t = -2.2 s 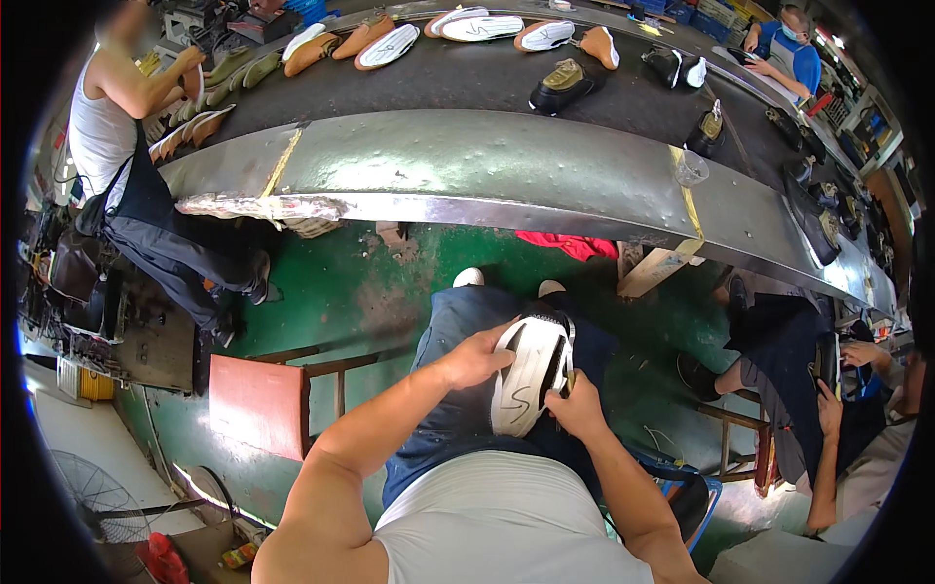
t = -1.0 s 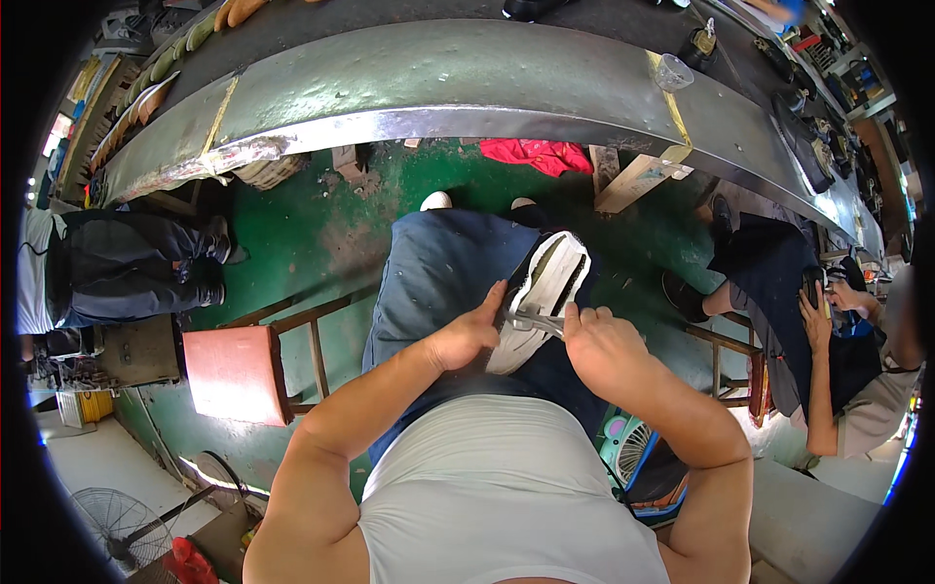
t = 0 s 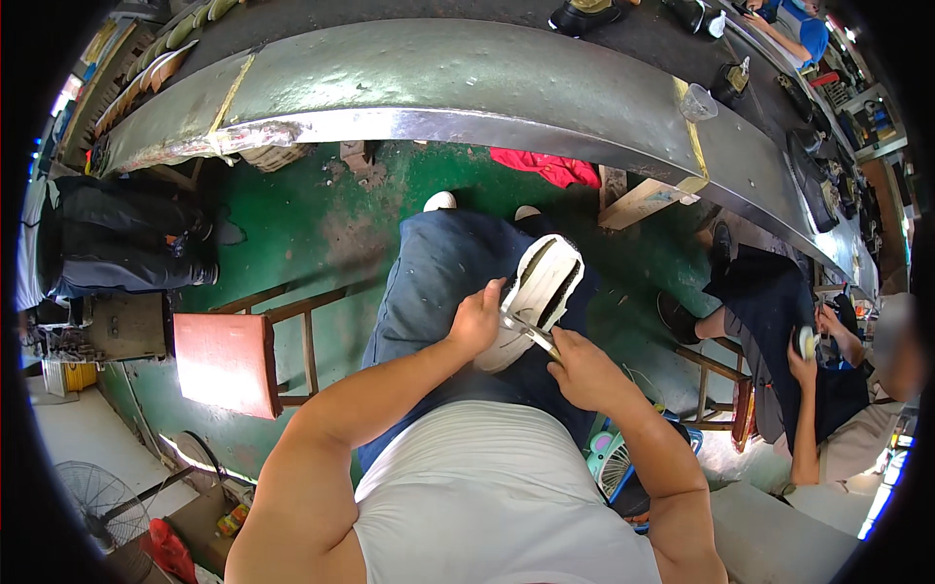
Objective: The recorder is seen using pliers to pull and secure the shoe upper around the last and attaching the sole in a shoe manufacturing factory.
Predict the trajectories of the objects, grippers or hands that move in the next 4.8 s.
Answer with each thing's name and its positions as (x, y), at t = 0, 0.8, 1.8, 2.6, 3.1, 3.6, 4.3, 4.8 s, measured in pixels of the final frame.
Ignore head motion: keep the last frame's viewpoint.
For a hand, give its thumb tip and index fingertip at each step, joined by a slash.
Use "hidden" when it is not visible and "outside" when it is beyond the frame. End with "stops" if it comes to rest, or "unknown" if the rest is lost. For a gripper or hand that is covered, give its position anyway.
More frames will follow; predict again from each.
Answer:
metal lasting pliers: (538, 337) (540, 330) (539, 289) (547, 266) (541, 304) (592, 337) (564, 322) (563, 313)
black shoe with white insole: (532, 301) (527, 306) (522, 291) (526, 295) (528, 298) (528, 274) (529, 303) (529, 303)
left hand: (495, 282)/(502, 281) (510, 354)/(497, 296) (505, 290)/(497, 256) (520, 317)/(518, 279) (510, 333)/(487, 288) (490, 285)/(489, 225) (517, 290)/(507, 289) (515, 287)/(500, 298)
right hand: (553, 365)/(555, 333) (556, 337)/(562, 324) (542, 310)/(555, 303) (553, 282)/(569, 293) (542, 331)/(550, 344) (574, 371)/(573, 356) (572, 357)/(570, 333) (574, 338)/(575, 327)

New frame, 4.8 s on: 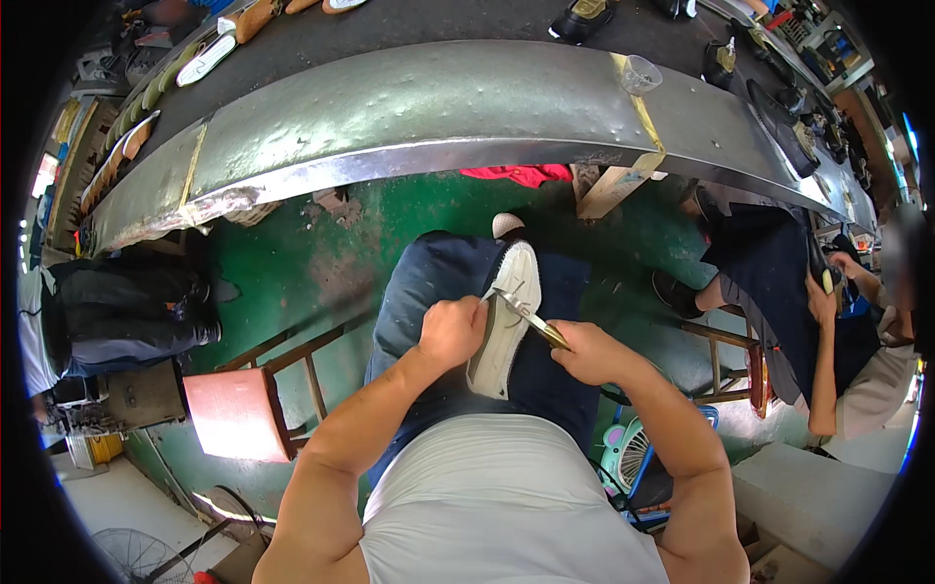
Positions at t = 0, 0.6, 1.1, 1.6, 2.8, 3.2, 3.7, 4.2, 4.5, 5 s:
metal lasting pliers: (536, 321) (516, 321) (563, 321) (547, 336) (558, 367) (572, 357) (568, 333) (564, 300) (562, 305) (560, 312)
black shoe with white insole: (503, 317) (494, 316) (503, 320) (498, 321) (512, 322) (486, 318) outside (596, 13) stops
left hand: (485, 304)/(474, 317) (483, 286)/(488, 278) (510, 290)/(499, 279) (516, 298)/(485, 282) (508, 366)/(478, 307) (467, 355)/(457, 306) outside outside outside outside
right hand: (552, 344)/(552, 332) (518, 347)/(529, 349) (567, 335)/(562, 349) (559, 360)/(565, 363) (568, 401)/(576, 404) (572, 373)/(567, 383) (574, 345)/(559, 358) (571, 297)/(554, 314) (566, 310)/(549, 323) (566, 313)/(553, 330)

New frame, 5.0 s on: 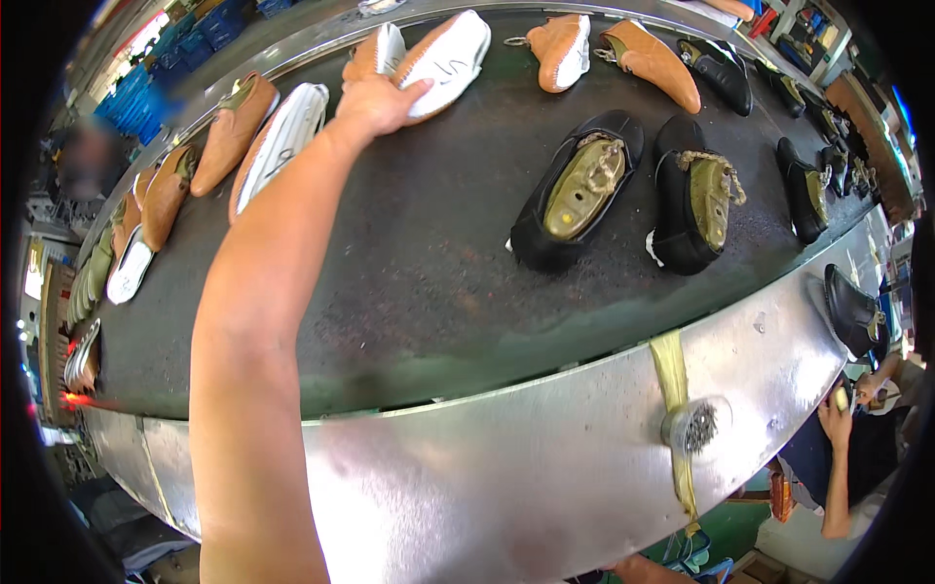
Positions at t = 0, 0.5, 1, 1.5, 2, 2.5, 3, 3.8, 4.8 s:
metal lasting pliers: (563, 555) (562, 559) (560, 573) outside outside outside outside (538, 567) outside
tan shoe with white insole: (441, 66) (302, 433) (314, 457) outside outside outside outside (496, 561) (513, 571)
tan shoe with white insole: (375, 58) (248, 356) (205, 461) stops
left hand: (432, 81)/(381, 95) (248, 525)/(230, 483) (340, 516)/(296, 439) outside outside outside outside (493, 567)/(494, 535) outside/(474, 580)
right hand: (571, 541)/(559, 551) (568, 566)/(555, 577) outside outside outside outside outside outside/(520, 567) outside

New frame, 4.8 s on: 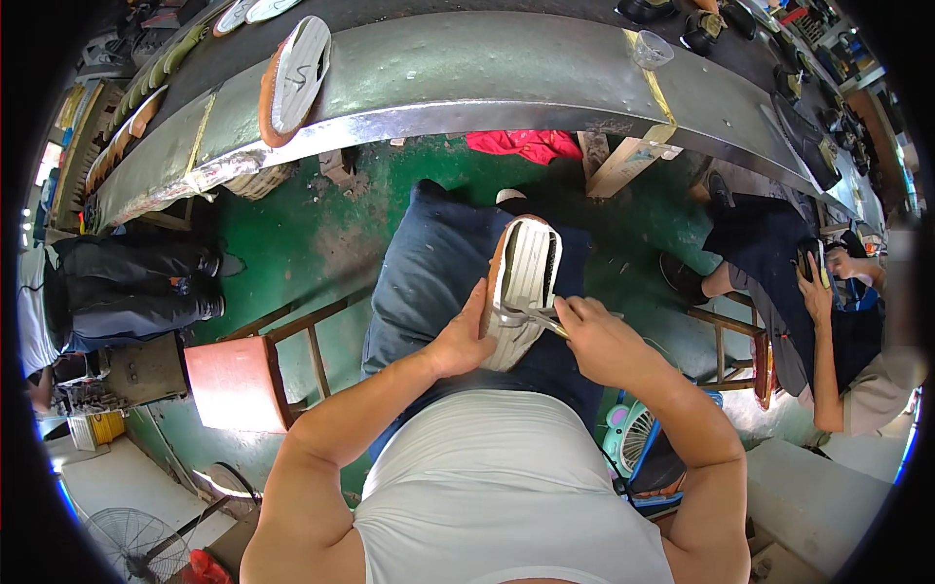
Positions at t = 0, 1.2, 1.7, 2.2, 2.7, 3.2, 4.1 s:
metal lasting pliers: (538, 317) (555, 253) (551, 294) (582, 302) (547, 307) (528, 316) (559, 315)
tan shoe with white insole: (519, 293) (523, 280) (518, 286) (497, 284) (522, 295) (511, 287) (512, 290)
left hand: (486, 340)/(481, 279) (514, 300)/(522, 262) (500, 346)/(483, 285) (538, 227)/(519, 209) (500, 302)/(495, 305) (505, 283)/(494, 257) (505, 286)/(513, 249)
right hand: (565, 336)/(561, 300) (555, 291)/(564, 283) (555, 324)/(558, 324) (577, 346)/(576, 333) (565, 334)/(567, 312) (532, 342)/(537, 335) (561, 334)/(548, 341)

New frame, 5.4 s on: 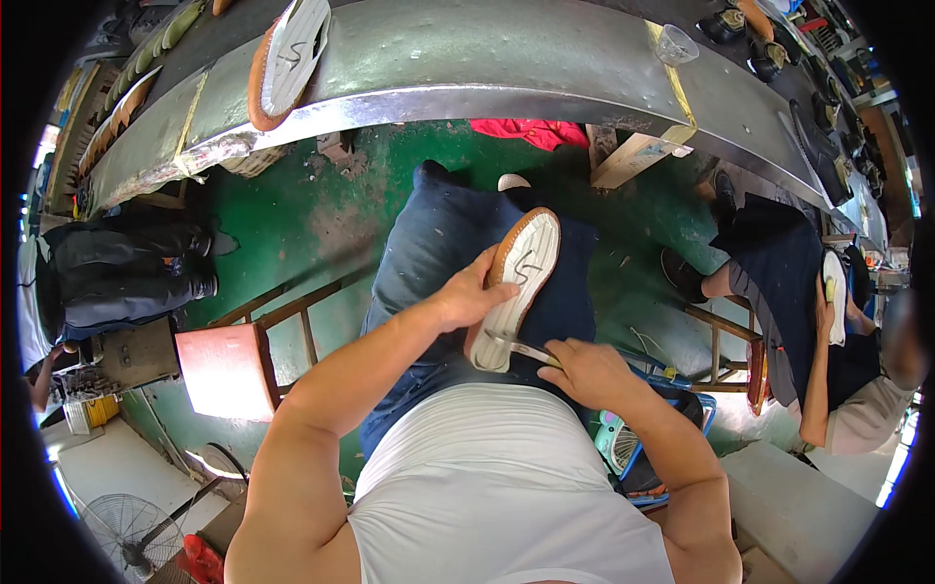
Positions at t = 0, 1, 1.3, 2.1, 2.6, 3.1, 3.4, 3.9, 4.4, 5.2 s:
metal lasting pliers: (529, 352) (561, 316) (557, 315) (562, 312) (520, 311) (502, 277) (511, 283) (524, 255) (549, 282) (535, 303)
tan shoe with white insole: (513, 289) (490, 8) outside outside stops
tan shoe with white insole: (288, 60) (288, 60) (288, 60) (408, 232) (475, 299) (465, 293) (467, 290) (478, 282) (510, 286) (520, 287)
left hand: (516, 290)/(505, 247) (460, 8)/outside outside (403, 185)/(401, 126) (472, 276)/(471, 221) (458, 245)/(464, 215) (455, 234)/(458, 207) (445, 287)/(446, 266) (483, 316)/(496, 255) (483, 314)/(495, 273)
right hand: (546, 372)/(553, 358) (569, 327)/(556, 342) (566, 326)/(548, 339) (561, 339)/(556, 337) (531, 352)/(511, 343) (506, 306)/(511, 289) (522, 325)/(526, 319) (492, 301)/(524, 277) (547, 319)/(558, 299) (577, 318)/(577, 306)

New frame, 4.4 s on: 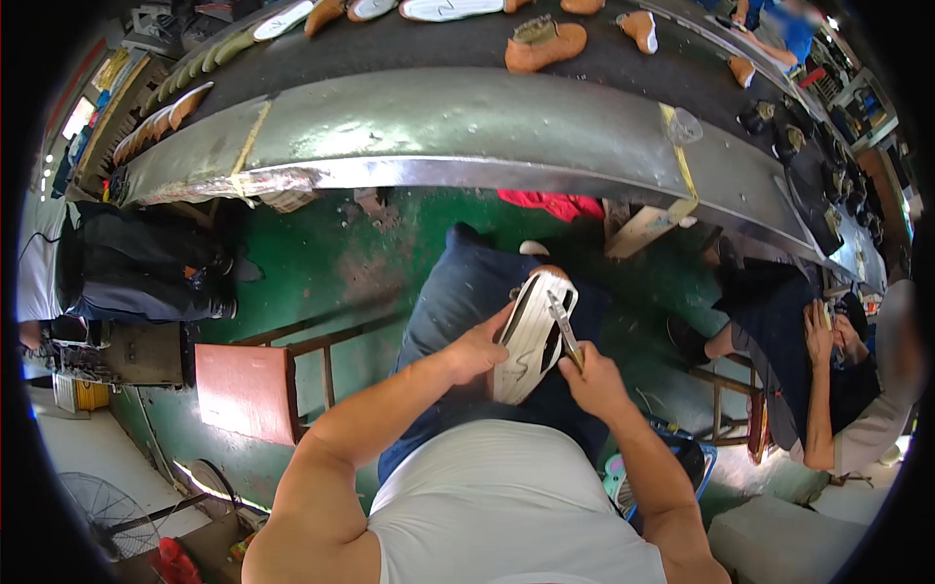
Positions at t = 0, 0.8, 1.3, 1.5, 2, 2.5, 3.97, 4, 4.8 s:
metal lasting pliers: (567, 333) (556, 348) (543, 363) (548, 359) (578, 318) (581, 330) (548, 355) (546, 356) (587, 339)
left hand: (508, 359)/(521, 308) (509, 357)/(518, 324) (497, 312)/(506, 315) (504, 314)/(509, 313) (526, 333)/(531, 297) (513, 352)/(489, 313) (530, 315)/(519, 305) (533, 314)/(521, 304) (545, 325)/(529, 316)
right hand: (564, 365)/(573, 349) (592, 362)/(592, 352) (554, 395)/(558, 384) (569, 382)/(571, 352) (579, 344)/(584, 340) (578, 356)/(578, 358) (544, 380)/(546, 378) (538, 382)/(540, 380) (594, 364)/(601, 379)

